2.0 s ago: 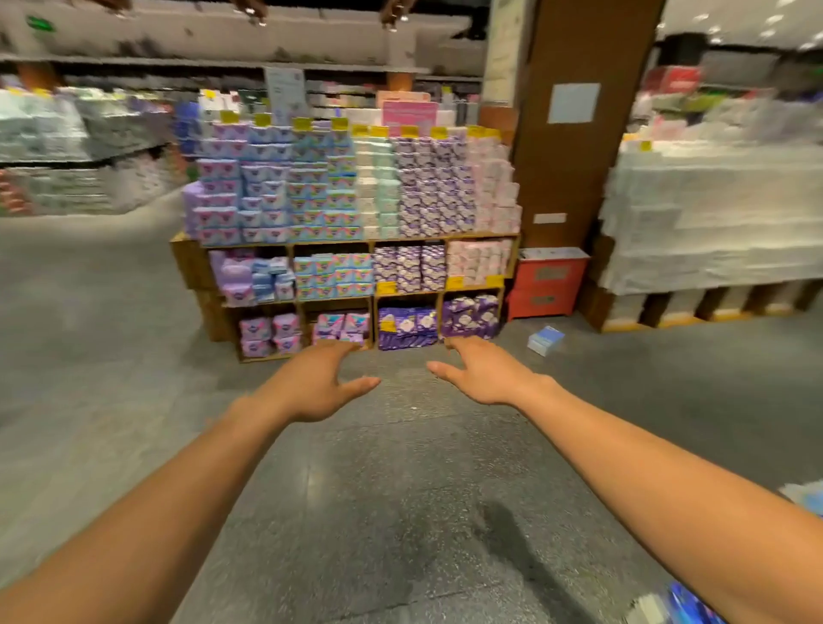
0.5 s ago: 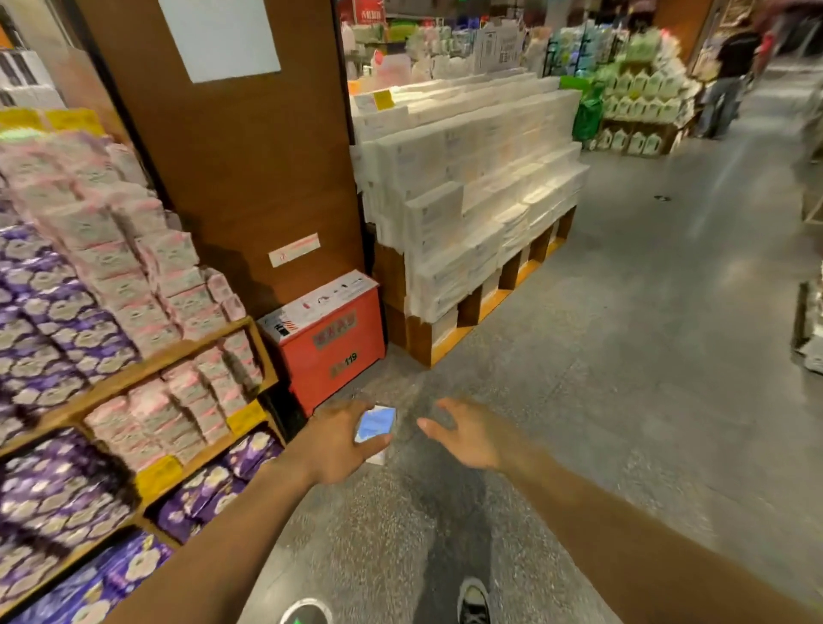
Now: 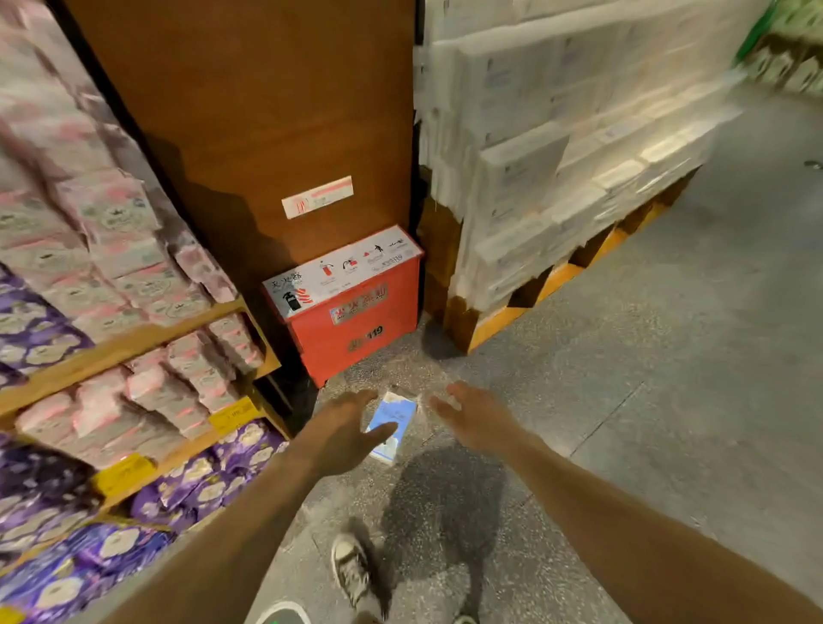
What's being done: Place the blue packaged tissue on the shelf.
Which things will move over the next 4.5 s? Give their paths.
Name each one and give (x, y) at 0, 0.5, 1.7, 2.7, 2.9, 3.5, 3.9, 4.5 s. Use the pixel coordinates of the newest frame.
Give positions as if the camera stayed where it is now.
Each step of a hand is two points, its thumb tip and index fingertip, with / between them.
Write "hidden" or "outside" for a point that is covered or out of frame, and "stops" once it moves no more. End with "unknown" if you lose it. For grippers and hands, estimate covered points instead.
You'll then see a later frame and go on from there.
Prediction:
blue koala tissue pack: (391, 426) (391, 426) (394, 386) (249, 297) (4, 552) hidden hidden hidden
left hand: (393, 423)/(374, 388) (389, 368)/(382, 356) (397, 363)/(392, 368) (209, 261)/(178, 261) outside unknown
right hand: (434, 400)/(449, 395) (417, 358)/(421, 372) (409, 360)/(407, 369) (228, 251)/(232, 245) outside unknown

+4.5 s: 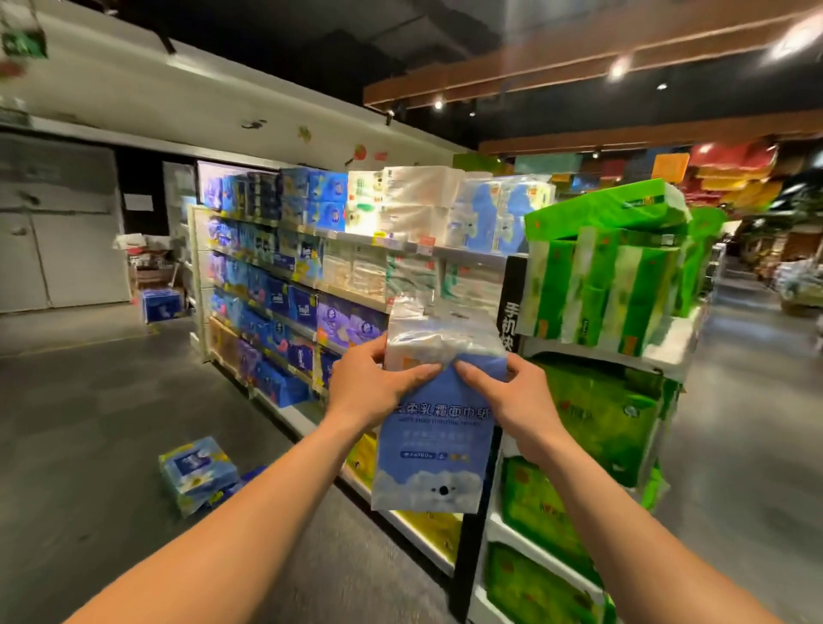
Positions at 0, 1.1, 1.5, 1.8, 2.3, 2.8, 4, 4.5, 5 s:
blue koala tissue pack: (437, 412) (423, 213) (438, 199) (445, 204) (452, 216) (451, 217) (425, 221) hidden hidden
left hand: (440, 365)/(422, 351) (422, 193)/(417, 195) (431, 175)/(427, 176) (437, 181)/(435, 179) (445, 196)/(441, 190) (449, 216)/(450, 183) (350, 299)/(350, 284) (264, 345)/(264, 338) (230, 353)/(232, 348)
right hand: (457, 366)/(467, 360) (426, 196)/(433, 198) (434, 179)/(448, 177) (445, 184)/(452, 183) (453, 196)/(468, 191) (452, 211)/(457, 183) (363, 299)/(373, 299) (287, 347)/(299, 353) (254, 352)/(265, 361)

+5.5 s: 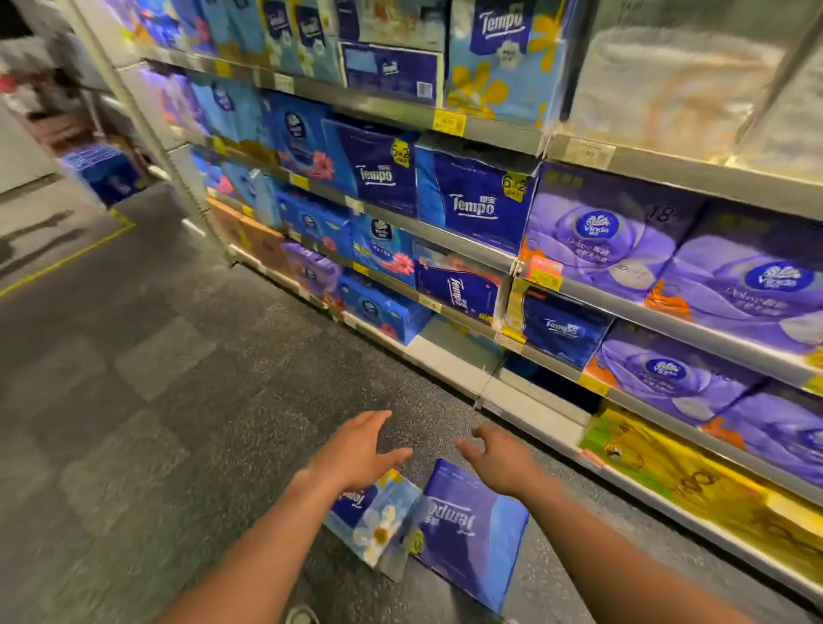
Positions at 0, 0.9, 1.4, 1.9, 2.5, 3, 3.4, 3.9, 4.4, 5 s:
light blue floral Tempo tissue pack: (370, 512) (370, 512) (350, 493) (359, 486) (424, 378) (451, 351) (449, 354) (450, 344) (453, 345) (448, 341)
left hand: (409, 449)/(388, 406) (340, 413)/(338, 395) (355, 426)/(347, 416) (354, 424)/(345, 424) (404, 330)/(397, 331) (414, 328)/(413, 321) (428, 322)/(423, 309) (425, 321)/(411, 314) (424, 333)/(419, 313) (442, 410)/(457, 384)
right hand: (454, 438)/(474, 432) (399, 436)/(403, 456) (411, 456)/(410, 481) (412, 474)/(409, 479) (470, 381)/(469, 389) (483, 371)/(486, 371) (479, 350)/(493, 352) (477, 349)/(491, 350) (473, 355)/(497, 352) (487, 426)/(515, 431)

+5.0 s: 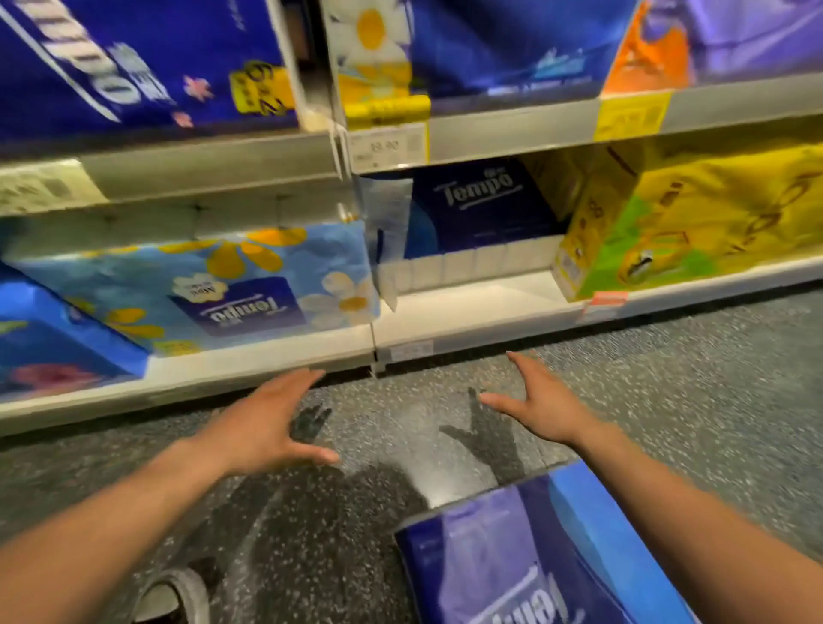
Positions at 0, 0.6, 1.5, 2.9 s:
dark blue Tempo tissue pack: (540, 566) (557, 608) (535, 509) (496, 250)
left hand: (345, 459)/(327, 362) (467, 547)/(397, 494) (477, 468)/(432, 441) (438, 258)/(362, 214)
right hand: (474, 394)/(506, 353) (563, 490)/(598, 471) (603, 438)/(617, 425) (567, 228)/(624, 205)

